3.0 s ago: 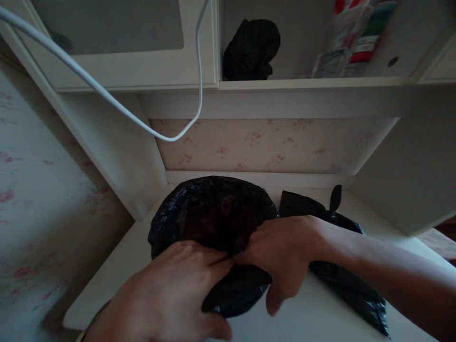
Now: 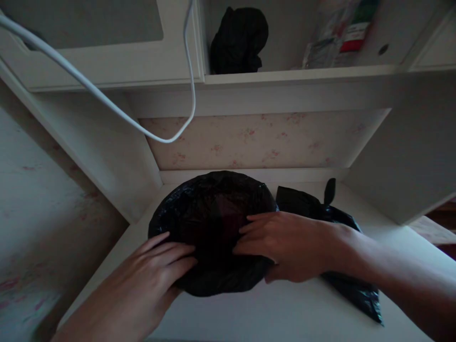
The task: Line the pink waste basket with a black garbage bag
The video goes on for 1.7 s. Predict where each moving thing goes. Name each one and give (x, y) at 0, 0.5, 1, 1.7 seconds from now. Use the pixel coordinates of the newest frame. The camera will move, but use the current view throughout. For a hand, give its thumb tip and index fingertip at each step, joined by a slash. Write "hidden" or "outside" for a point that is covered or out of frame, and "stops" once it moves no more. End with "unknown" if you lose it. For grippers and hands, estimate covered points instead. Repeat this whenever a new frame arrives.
left hand: (175, 277)/(200, 264) (231, 289)/(238, 286) (239, 317)/(236, 265) (178, 269)/(202, 270)
right hand: (264, 282)/(239, 256) (266, 275)/(262, 269) (261, 277)/(254, 261) (265, 281)/(237, 250)

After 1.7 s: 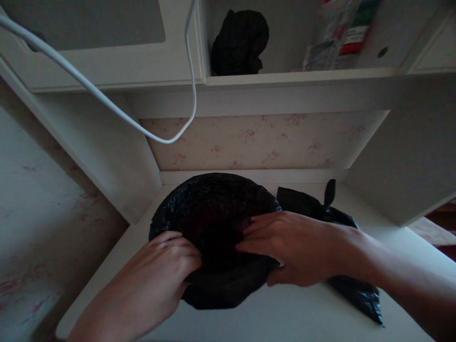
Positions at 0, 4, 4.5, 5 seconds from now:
empty black garbage bag: (215, 236) hidden (236, 234) (235, 238)
pink waste basket: (217, 239) (238, 238) stops

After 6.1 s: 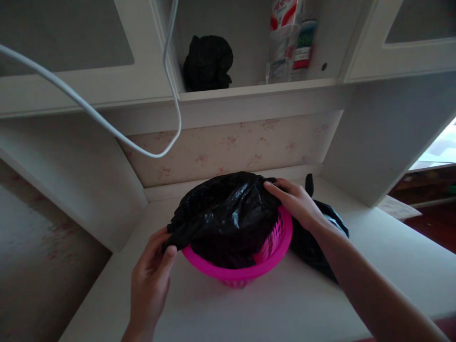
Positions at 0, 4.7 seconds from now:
empty black garbage bag: (227, 219) (154, 233)
left hand: (174, 244)/(176, 234) (176, 259)/(177, 245)

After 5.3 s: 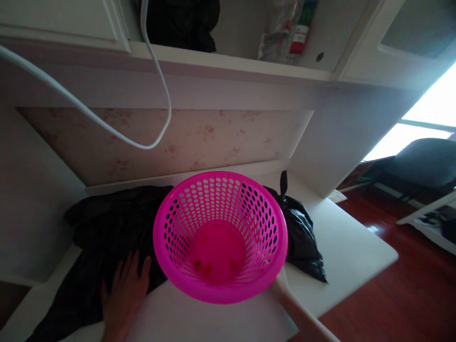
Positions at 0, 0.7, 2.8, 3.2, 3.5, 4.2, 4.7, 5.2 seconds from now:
pink waste basket: (219, 237) (222, 239) (219, 258) stops
black garbage bag with trash: (301, 233) (301, 233) (246, 173) (218, 195) (225, 219) (219, 248) stops
left hand: (142, 275)/(145, 257) (141, 276)/(148, 261) (146, 221)/(131, 169) (182, 210)/(174, 179) (182, 224)/(197, 216) (195, 236)/(194, 242) (204, 235)/(209, 223) (205, 231)/(202, 227)
right hand: (254, 249)/(253, 250) (281, 235)/(275, 245) unknown

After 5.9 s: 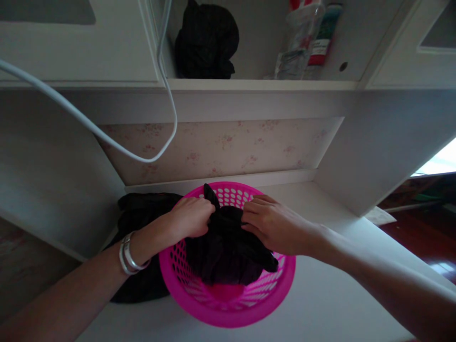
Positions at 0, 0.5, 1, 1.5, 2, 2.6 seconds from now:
black garbage bag with trash: (227, 249) (227, 246) (229, 247) (228, 246) (230, 239) (230, 227)
right hand: (243, 225)/(246, 229) (236, 216)/(221, 205) (238, 217)/(241, 222) (248, 209)/(240, 209) (270, 210)/(270, 210) (306, 206)/(308, 185)

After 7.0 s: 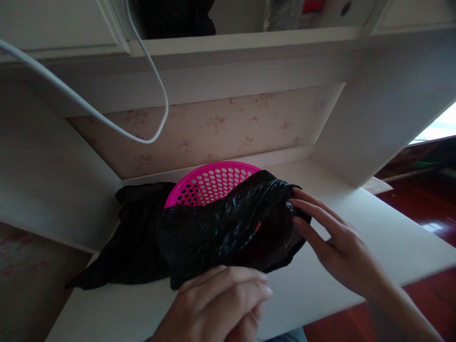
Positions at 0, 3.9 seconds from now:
black garbage bag with trash: (232, 233) (256, 238)
right hand: (297, 221)/(288, 204) (268, 173)/(260, 175)

